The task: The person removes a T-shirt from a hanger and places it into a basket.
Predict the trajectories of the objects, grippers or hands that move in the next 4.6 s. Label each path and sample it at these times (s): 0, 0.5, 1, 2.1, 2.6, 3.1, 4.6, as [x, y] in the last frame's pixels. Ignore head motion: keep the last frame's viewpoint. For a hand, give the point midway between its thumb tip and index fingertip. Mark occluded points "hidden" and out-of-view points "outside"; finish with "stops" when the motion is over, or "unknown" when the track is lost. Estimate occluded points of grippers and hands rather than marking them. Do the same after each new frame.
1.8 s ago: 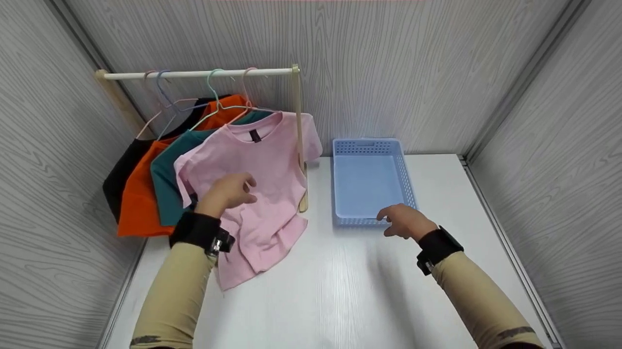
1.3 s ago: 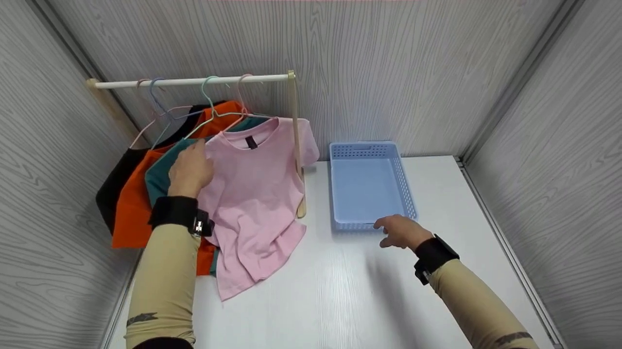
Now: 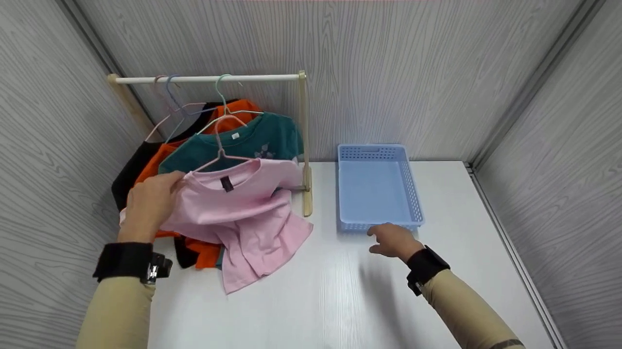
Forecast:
pink T-shirt: [243, 213] [274, 225] [311, 233] [314, 241] [315, 242] [314, 247] [303, 271]
pink hanger: [222, 157] [278, 181] [327, 178] [308, 200] [304, 198] [323, 192] [258, 146]
left hand: [182, 175] [232, 184] [282, 182] [294, 196] [285, 198] [307, 193] [252, 136]
right hand: [365, 237] [347, 197] [372, 194] [390, 210] [385, 206] [359, 212] [360, 250]

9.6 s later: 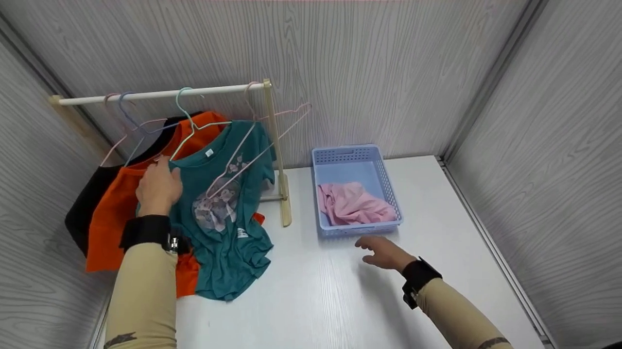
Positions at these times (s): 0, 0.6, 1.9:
teal printed T-shirt: [218, 204] [219, 205] [204, 251]
mint green hanger: [194, 129] [195, 125] [176, 213]
left hand: [168, 159] [173, 155] [140, 233]

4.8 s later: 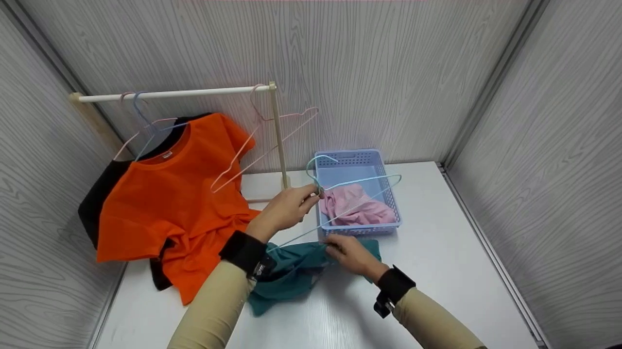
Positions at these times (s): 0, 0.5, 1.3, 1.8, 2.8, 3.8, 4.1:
teal printed T-shirt: [303, 269] [296, 273] [297, 272] [297, 272] [297, 272] [309, 287] [317, 287]
mint green hanger: [328, 197] [273, 188] [241, 151] [260, 126] [264, 131] [265, 136] [265, 136]
left hand: [315, 195] [261, 187] [223, 153] [242, 128] [244, 151] [259, 235] [261, 241]
right hand: [321, 243] [333, 251] [349, 258] [352, 260] [338, 261] [323, 281] [337, 270]

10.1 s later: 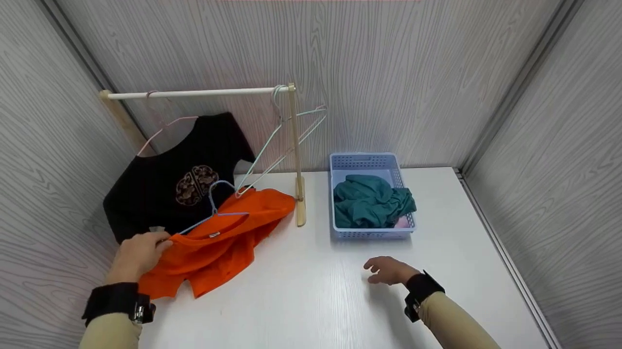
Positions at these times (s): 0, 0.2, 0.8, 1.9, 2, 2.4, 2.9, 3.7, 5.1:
orange T-shirt: [216, 244] [223, 243] [279, 257] [314, 263] [314, 264] [314, 261] [315, 262] [319, 265] [307, 273]
blue hanger: [215, 214] [234, 225] [295, 228] [320, 228] [319, 228] [305, 229] [321, 223] [356, 215] [256, 180]
left hand: [170, 236] [185, 241] [244, 231] [309, 226] [305, 227] [286, 230] [302, 224] [343, 212] [250, 176]
right hand: [363, 270] [358, 265] [339, 242] [366, 230] [368, 231] [385, 234] [366, 239] [341, 255] [356, 261]

